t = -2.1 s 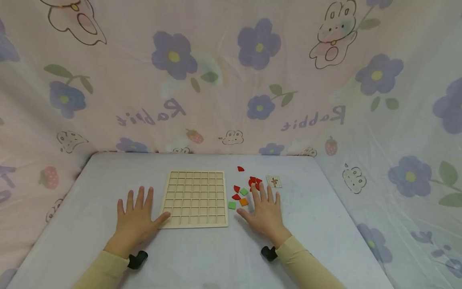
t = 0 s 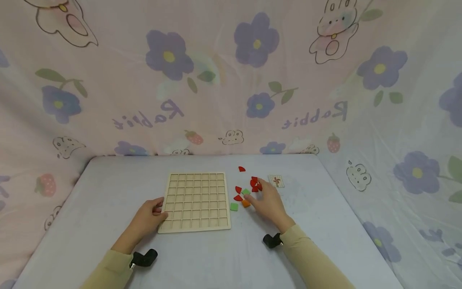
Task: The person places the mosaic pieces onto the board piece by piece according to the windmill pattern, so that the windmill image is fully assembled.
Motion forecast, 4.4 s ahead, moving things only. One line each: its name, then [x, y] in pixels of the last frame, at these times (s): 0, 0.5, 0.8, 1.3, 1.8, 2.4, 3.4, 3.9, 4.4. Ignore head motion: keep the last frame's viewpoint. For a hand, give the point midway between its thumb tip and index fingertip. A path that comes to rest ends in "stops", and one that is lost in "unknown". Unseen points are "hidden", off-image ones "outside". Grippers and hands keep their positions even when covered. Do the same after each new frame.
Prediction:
red quarter-circle mosaic piece: [238, 189] [238, 189] [238, 189] [238, 189] [238, 188] [236, 181] [201, 183] [196, 185] [196, 185]
right hand: [253, 189] [243, 187] [239, 187] [239, 189] [239, 191] [235, 183] [203, 180] [198, 182] [198, 183]

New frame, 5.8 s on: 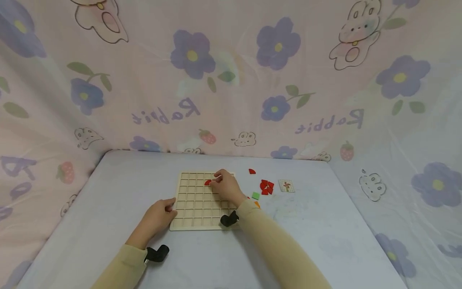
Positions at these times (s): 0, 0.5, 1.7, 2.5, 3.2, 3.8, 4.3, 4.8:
red quarter-circle mosaic piece: [248, 200] [248, 200] [248, 200] [246, 199] [246, 200] [246, 197] [226, 189] [211, 187]
right hand: [214, 180] [239, 179] [252, 193] [247, 201] [248, 201] [247, 198] [227, 190] [212, 187]

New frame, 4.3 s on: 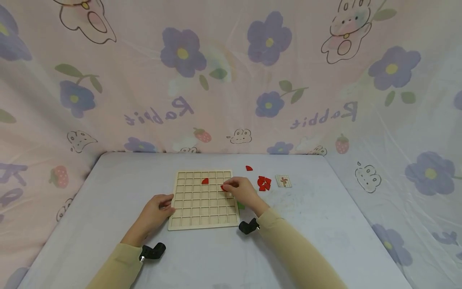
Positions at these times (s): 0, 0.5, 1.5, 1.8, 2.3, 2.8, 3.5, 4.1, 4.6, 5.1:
red quarter-circle mosaic piece: [223, 187] [208, 186] stops
right hand: [224, 188] [209, 185] [207, 187] [207, 188] [207, 188] [216, 183] [250, 180] [264, 187] stops

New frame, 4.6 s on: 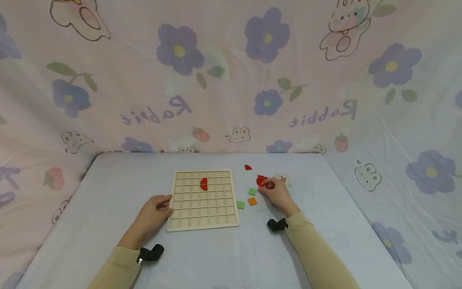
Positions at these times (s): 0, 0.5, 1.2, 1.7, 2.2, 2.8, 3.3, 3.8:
red quarter-circle mosaic piece: [261, 187] [261, 187] [259, 186] [255, 183] [227, 184] [214, 186] stops
right hand: [264, 188] [263, 187] [261, 187] [257, 182] [229, 182] [216, 185] stops

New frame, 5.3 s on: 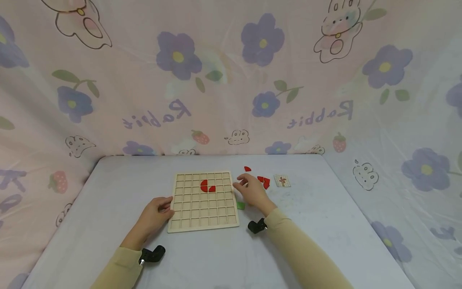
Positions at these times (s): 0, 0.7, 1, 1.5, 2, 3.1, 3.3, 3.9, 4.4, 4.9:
red quarter-circle mosaic piece: [248, 169] [248, 169] [248, 169] [248, 169] [247, 169] [245, 173] [242, 176] [233, 182] [226, 184] [223, 187]
right hand: [238, 183] [260, 184] [259, 182] [252, 170] [249, 170] [247, 174] [244, 176] [234, 182] [227, 185] [225, 188]

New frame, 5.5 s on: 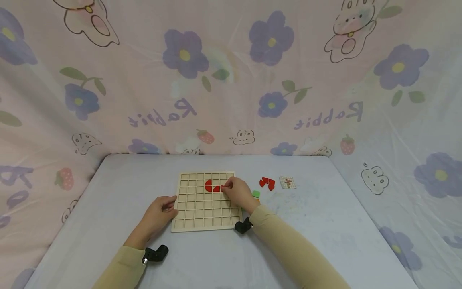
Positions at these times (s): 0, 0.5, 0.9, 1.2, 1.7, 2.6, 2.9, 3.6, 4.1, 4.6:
right hand: [225, 190] [225, 189] [225, 190] [227, 188] [241, 184] [263, 184] [264, 185] [261, 186] [260, 187] [256, 183]

